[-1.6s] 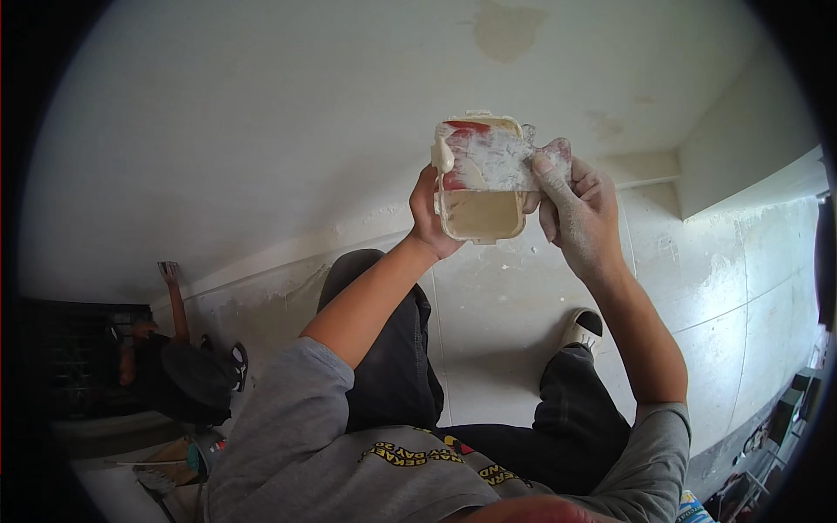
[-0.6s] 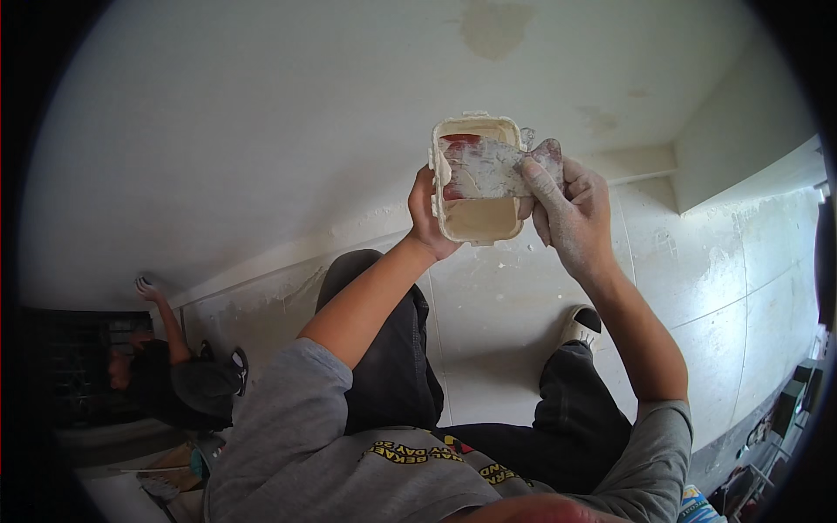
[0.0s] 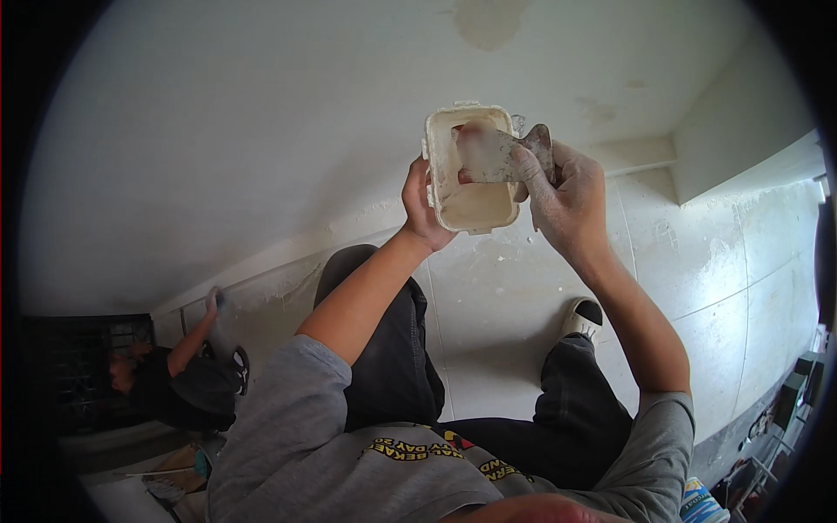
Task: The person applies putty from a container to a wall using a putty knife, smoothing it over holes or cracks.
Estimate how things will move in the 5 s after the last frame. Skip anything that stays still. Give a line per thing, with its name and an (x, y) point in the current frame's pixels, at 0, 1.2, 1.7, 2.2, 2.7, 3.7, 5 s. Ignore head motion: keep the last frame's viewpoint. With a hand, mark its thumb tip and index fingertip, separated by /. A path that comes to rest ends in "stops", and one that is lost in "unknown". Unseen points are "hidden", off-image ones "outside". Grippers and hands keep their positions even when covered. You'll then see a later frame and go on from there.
white plastic putty container: (471, 170) (482, 181) (499, 189) (540, 212) (551, 228) (391, 246) (323, 201)
red putty knife: (501, 154) (497, 165) (521, 175) (565, 203) (578, 214) (478, 154) (482, 206)
dark red putty-crusted scraper: (519, 123) (536, 138) (557, 154) hidden hidden hidden hidden
left hand: (420, 151)/(468, 143) (447, 155)/(487, 147) (458, 152)/(512, 157) (510, 166)/(551, 182) (528, 184)/(557, 205) (333, 263)/(355, 225) (275, 214)/(294, 186)
right hand: (519, 151)/(522, 174) (519, 165)/(515, 179) (547, 177)/(542, 192) (596, 211)/(585, 225) (613, 220)/(600, 230) (518, 133)/(507, 153) (480, 227)/(479, 230)

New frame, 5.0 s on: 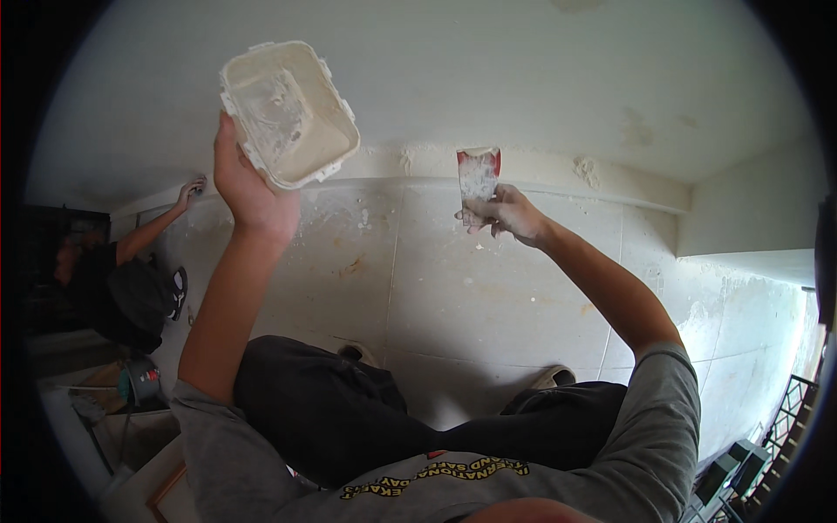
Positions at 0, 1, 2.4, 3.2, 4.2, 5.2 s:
white plastic putty container: (289, 114) (289, 107) (293, 103) hidden (298, 106) (310, 113)
red putty knife: (479, 180) (425, 89) (441, 111) (451, 111) (452, 113) (423, 94)
right hand: (470, 204)/(467, 207) (412, 88)/(407, 99) (426, 120)/(422, 131) (440, 118)/(438, 130) (441, 120)/(438, 140) (429, 76)/(419, 88)

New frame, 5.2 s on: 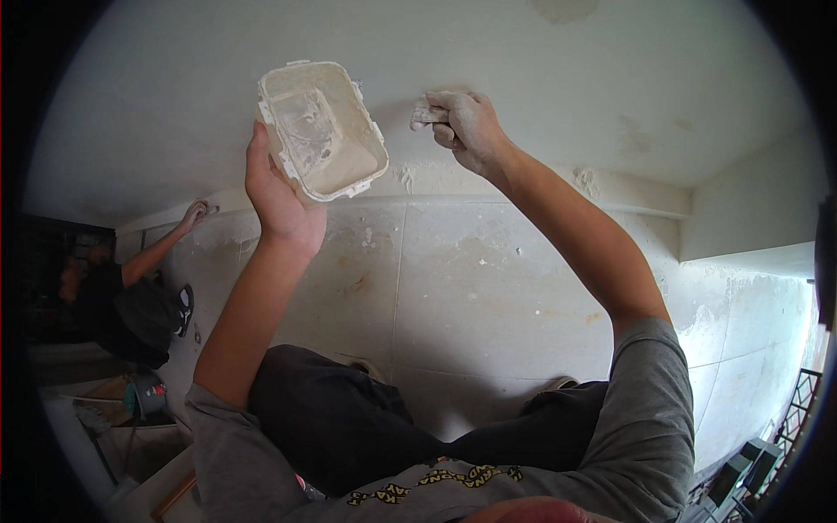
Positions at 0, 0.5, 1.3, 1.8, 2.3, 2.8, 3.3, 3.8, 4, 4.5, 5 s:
white plastic putty container: (322, 129) (321, 128) (321, 126) (318, 129) (320, 122) (321, 125) (321, 122) (323, 125) (324, 124) (319, 127) (325, 56)
red putty knife: (428, 111) (448, 125) (451, 121) (444, 124) (465, 130) (461, 107) (452, 131) (453, 124) (458, 110) (472, 158) (464, 179)
right hand: (433, 94)/(424, 106) (441, 124)/(437, 138) (441, 125)/(438, 137) (434, 128)/(433, 139) (459, 127)/(459, 151) (457, 109)/(451, 126) (447, 135)/(445, 152) (445, 128)/(444, 143) (451, 121)/(448, 135) (458, 174)/(460, 178) (453, 189)/(461, 193)

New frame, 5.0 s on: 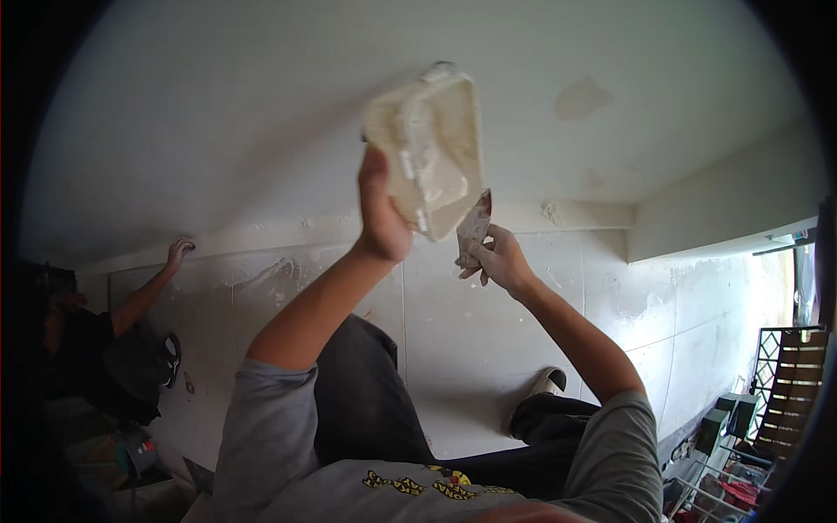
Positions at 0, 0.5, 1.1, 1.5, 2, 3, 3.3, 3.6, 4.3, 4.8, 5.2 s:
white plastic putty container: (425, 153) (408, 219) (250, 242) (227, 265) (257, 188) (225, 253) (223, 249) (220, 249) (215, 272) stops
red putty knife: (473, 228) (505, 226) (458, 201) (477, 189) (510, 205) (460, 193) (464, 199) (463, 183) (466, 173) (461, 166) (456, 171)
dark red putty-crusted scraper: (441, 69) (420, 153) (288, 175) (261, 205) (279, 126) (263, 194) (250, 197) (269, 202) (253, 218) (247, 219) (245, 220)
left hand: (363, 152)/(400, 116) (356, 214)/(392, 190) (202, 264)/(241, 212) (177, 282)/(219, 226) (204, 207)/(232, 164) (178, 268)/(209, 228) (178, 265)/(204, 227) (168, 263)/(206, 211) (171, 285)/(201, 237) (175, 290)/(200, 247) (167, 296)/(198, 245)
right hand: (467, 236)/(469, 237) (517, 242)/(516, 246) (452, 205)/(450, 211) (458, 195)/(463, 199) (497, 209)/(501, 208) (451, 202)/(451, 196) (457, 216)/(455, 210) (463, 199)/(460, 196) (467, 177)/(465, 178) (449, 166)/(456, 170) (443, 178)/(451, 178)

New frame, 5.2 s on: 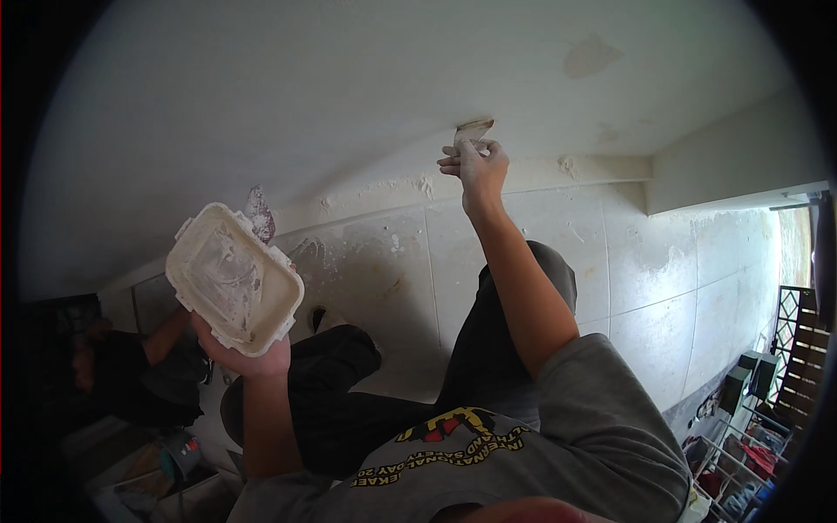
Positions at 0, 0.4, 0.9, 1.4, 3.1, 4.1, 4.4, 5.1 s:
white plastic putty container: (234, 278) (237, 279) (243, 271) (243, 264) (248, 262) (267, 243) (262, 251) (261, 261)
red putty knife: (472, 133) (481, 149) (484, 136) (487, 133) (484, 136) (488, 147) (482, 142) (484, 138)
dark red putty-crusted scraper: (259, 216) (268, 212) (282, 210) (284, 206) (288, 204) (316, 190) (308, 197) (307, 206)
left hand: (191, 309)/(213, 251) (190, 308)/(213, 247) (194, 294)/(225, 233) (195, 285)/(228, 224) (199, 284)/(234, 225) (212, 260)/(257, 202) (208, 267)/(253, 207) (208, 279)/(250, 218)
right hand: (460, 141)/(468, 141) (479, 159)/(477, 159) (483, 147)/(483, 144) (489, 147)/(487, 145) (485, 142)/(484, 143) (485, 163)/(482, 160) (479, 161)/(476, 157) (487, 147)/(484, 148)

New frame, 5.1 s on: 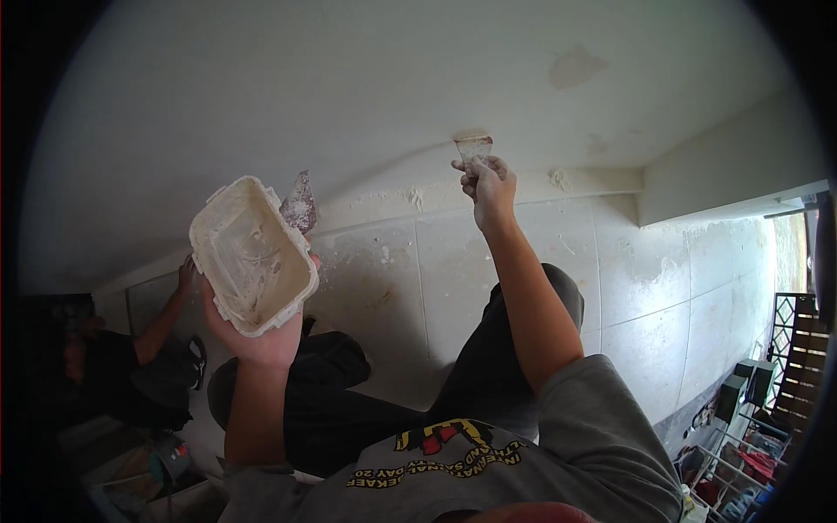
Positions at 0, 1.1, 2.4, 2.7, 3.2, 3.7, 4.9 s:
white plastic putty container: (254, 255) (277, 231) (265, 251) (260, 253) (262, 252) (257, 258) (259, 251)
dark red putty-crusted scraper: (299, 205) (329, 187) (314, 201) (307, 202) stops
left hand: (202, 268)/(245, 214) (221, 241)/(269, 197) (210, 261)/(262, 209) (205, 265)/(251, 212) (208, 262)/(252, 210) (205, 272)/(248, 218) (207, 264)/(253, 218)

